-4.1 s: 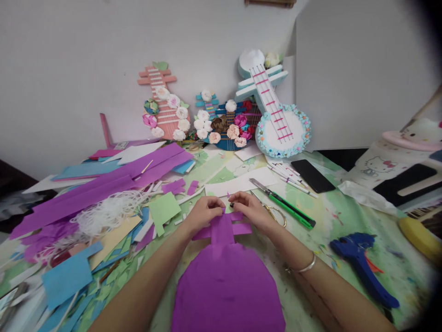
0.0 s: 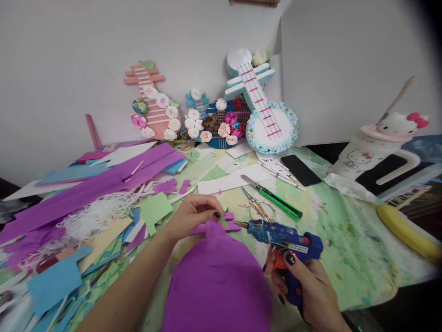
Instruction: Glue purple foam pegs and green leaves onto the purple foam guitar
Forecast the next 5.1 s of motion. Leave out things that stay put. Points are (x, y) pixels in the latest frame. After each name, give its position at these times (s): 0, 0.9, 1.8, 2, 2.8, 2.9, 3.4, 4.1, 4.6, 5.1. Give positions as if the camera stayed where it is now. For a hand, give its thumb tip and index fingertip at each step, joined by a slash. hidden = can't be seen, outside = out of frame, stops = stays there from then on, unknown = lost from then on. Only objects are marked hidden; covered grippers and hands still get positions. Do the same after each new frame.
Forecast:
blue hot glue gun: (289, 243) (287, 258) (299, 270) (311, 235) (329, 238) stops
light green leaf: (224, 222) (218, 229) (219, 223) (214, 209) (220, 208) (220, 208) (220, 209) (221, 209) (219, 209) (220, 204)
left hand: (221, 213)/(224, 216) (219, 217)/(221, 223) (217, 218)/(218, 217) (216, 206)/(214, 203) (217, 205)/(217, 203) (217, 205)/(217, 204) (216, 207)/(215, 204) (215, 208)/(215, 205) (212, 204)/(206, 203) (221, 217)/(214, 217)
right hand: (284, 255)/(270, 265) (278, 273)/(274, 279) (279, 274)/(275, 263) (302, 249)/(311, 239) (326, 244)/(335, 235) (326, 244)/(335, 236) (325, 245)/(336, 237) (304, 263)/(308, 246) (260, 264)/(260, 245) (260, 219)/(254, 214)

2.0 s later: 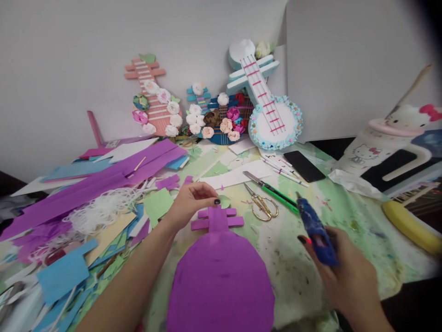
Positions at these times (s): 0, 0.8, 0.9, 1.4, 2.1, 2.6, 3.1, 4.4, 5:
blue hot glue gun: (315, 231) (332, 234) (332, 233) (332, 233) (335, 236) stops
left hand: (218, 202)/(216, 199) (219, 201)/(219, 199) (219, 201)/(219, 200) (218, 202)/(217, 200) (217, 204)/(217, 201) (214, 200)/(208, 199) (224, 212)/(217, 213) (224, 212)/(220, 219) (225, 212)/(208, 220)
right hand: (305, 245)/(314, 235) (329, 240)/(338, 231) (329, 240)/(339, 232) (328, 241)/(339, 233) (308, 259)/(312, 241) (262, 259)/(263, 241) (263, 215)/(257, 210) (217, 197)/(218, 198) (219, 188)/(216, 188)

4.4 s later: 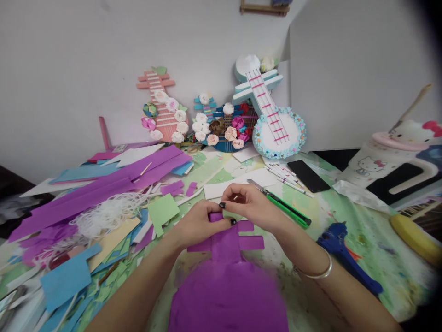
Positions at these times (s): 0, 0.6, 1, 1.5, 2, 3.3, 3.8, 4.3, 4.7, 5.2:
purple foam guitar: (227, 290) (227, 289) (227, 289) (227, 290) (228, 289) (224, 287) (222, 291) (220, 281) (223, 278) (211, 252)
light green leaf: hidden hidden (227, 213) (227, 212) (227, 211) (219, 208) (219, 210) (210, 200) (213, 199) (207, 175)
left hand: (230, 221)/(225, 228) (231, 221)/(214, 228) (233, 222)/(215, 229) (231, 222)/(212, 227) (229, 220)/(218, 230) (227, 218)/(218, 225) (226, 218)/(208, 227) (219, 207)/(199, 214) (204, 215)/(206, 203) (197, 192)/(192, 172)
right hand: (224, 206)/(225, 207) (226, 197)/(223, 197) (236, 220)/(231, 209) (238, 220)/(231, 206) (238, 218)/(232, 203) (262, 186)/(256, 192) (248, 199)/(252, 203) (234, 218)/(232, 220) (234, 215)/(234, 217) (231, 240)/(227, 234)

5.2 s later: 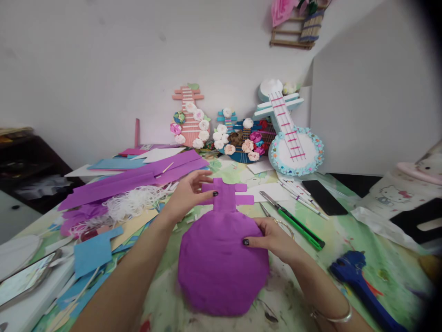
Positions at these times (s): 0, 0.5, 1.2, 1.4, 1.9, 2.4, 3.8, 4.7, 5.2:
purple foam guitar: (224, 251) (224, 256) (223, 253) (221, 233) (232, 213) (237, 222) (235, 241) (228, 249) (226, 247)
light green leaf: (227, 179) (227, 177) (226, 174) (240, 165) (252, 164) (240, 166) (266, 311) (259, 322) (256, 314)
light green leaf: hidden hidden (237, 175) (255, 166) (271, 168) (257, 168) (283, 302) (274, 310) (270, 301)
left hand: (218, 192)/(215, 174) (237, 209)/(245, 213) (174, 180)/(180, 181) (156, 189)/(153, 188) (124, 191)/(147, 192) (237, 219)/(223, 213) (228, 250)/(241, 241) (219, 260)/(231, 251) (215, 256)/(229, 247)
right hand: (244, 243)/(239, 238) (243, 249)/(240, 243) (242, 248)/(237, 236) (247, 244)/(241, 231) (254, 227)/(250, 220) (257, 229)/(251, 220) (267, 235)/(262, 235) (251, 248)/(248, 249) (265, 218)/(263, 222)

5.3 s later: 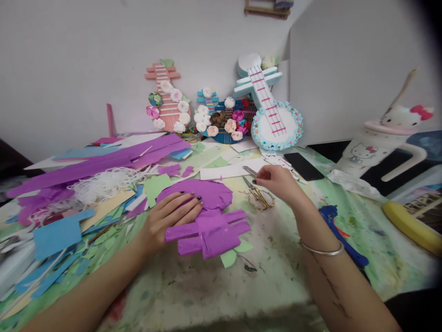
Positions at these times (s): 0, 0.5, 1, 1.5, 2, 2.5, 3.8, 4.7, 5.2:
purple foam guitar: (200, 207) (192, 207) (177, 196) (178, 199) (179, 200) (179, 201) stops
gold scissors: (258, 194) (255, 191) (231, 199) (223, 206) (222, 206) (223, 205) (223, 204) (225, 203) (223, 207)
light green leaf: (229, 258) (193, 273) (157, 250) (160, 250) (160, 254) (159, 258) (170, 263) (174, 265) (172, 268)
light green leaf: (243, 246) (215, 268) (185, 244) (188, 245) (188, 250) (188, 254) (196, 258) (199, 258) (199, 263)
left hand: (190, 217)/(203, 208) (174, 207)/(187, 199) (155, 196)/(170, 188) (159, 199)/(171, 190) (159, 199)/(171, 191) (161, 200)/(173, 191) (164, 203)/(176, 192) stops
right hand: (254, 182)/(256, 184) (262, 196)/(262, 195) (235, 212)/(230, 193) (228, 220)/(228, 201) (227, 220)/(228, 204) (227, 222)/(230, 206) (223, 220)/(228, 202) (226, 215)/(227, 199) (222, 216)/(225, 201)

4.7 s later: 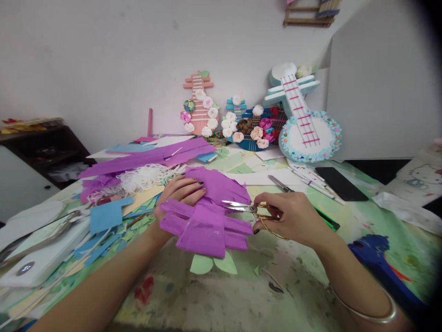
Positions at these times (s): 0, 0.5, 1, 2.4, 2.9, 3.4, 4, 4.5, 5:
purple foam guitar: (211, 203) (211, 204) (211, 204) (220, 209) (221, 211) (224, 212) (232, 213) (231, 219) (231, 218)
gold scissors: (257, 212) (253, 215) (255, 215) (280, 208) stops
light green leaf: (202, 265) (199, 267) (204, 269) (230, 283) (230, 283) (236, 285) (267, 274) (262, 286) (263, 286)
light green leaf: (226, 264) (225, 269) (228, 269) (248, 281) (248, 280) (254, 283) (278, 265) (274, 275) (274, 275)
left hand: (195, 200)/(207, 192) (197, 202)/(208, 193) (198, 203)/(209, 195) (213, 213)/(223, 209) (213, 212)/(223, 208) (216, 214)/(225, 211) (227, 228)/(241, 220) (220, 232)/(238, 218) (232, 236)/(239, 228)
right hand: (253, 224)/(255, 207) (250, 224)/(252, 210) (254, 222)/(253, 213) (245, 212)/(245, 216) (239, 222)/(239, 221) (243, 221)/(243, 224) (305, 212)/(309, 222) (367, 264)/(381, 263) unknown

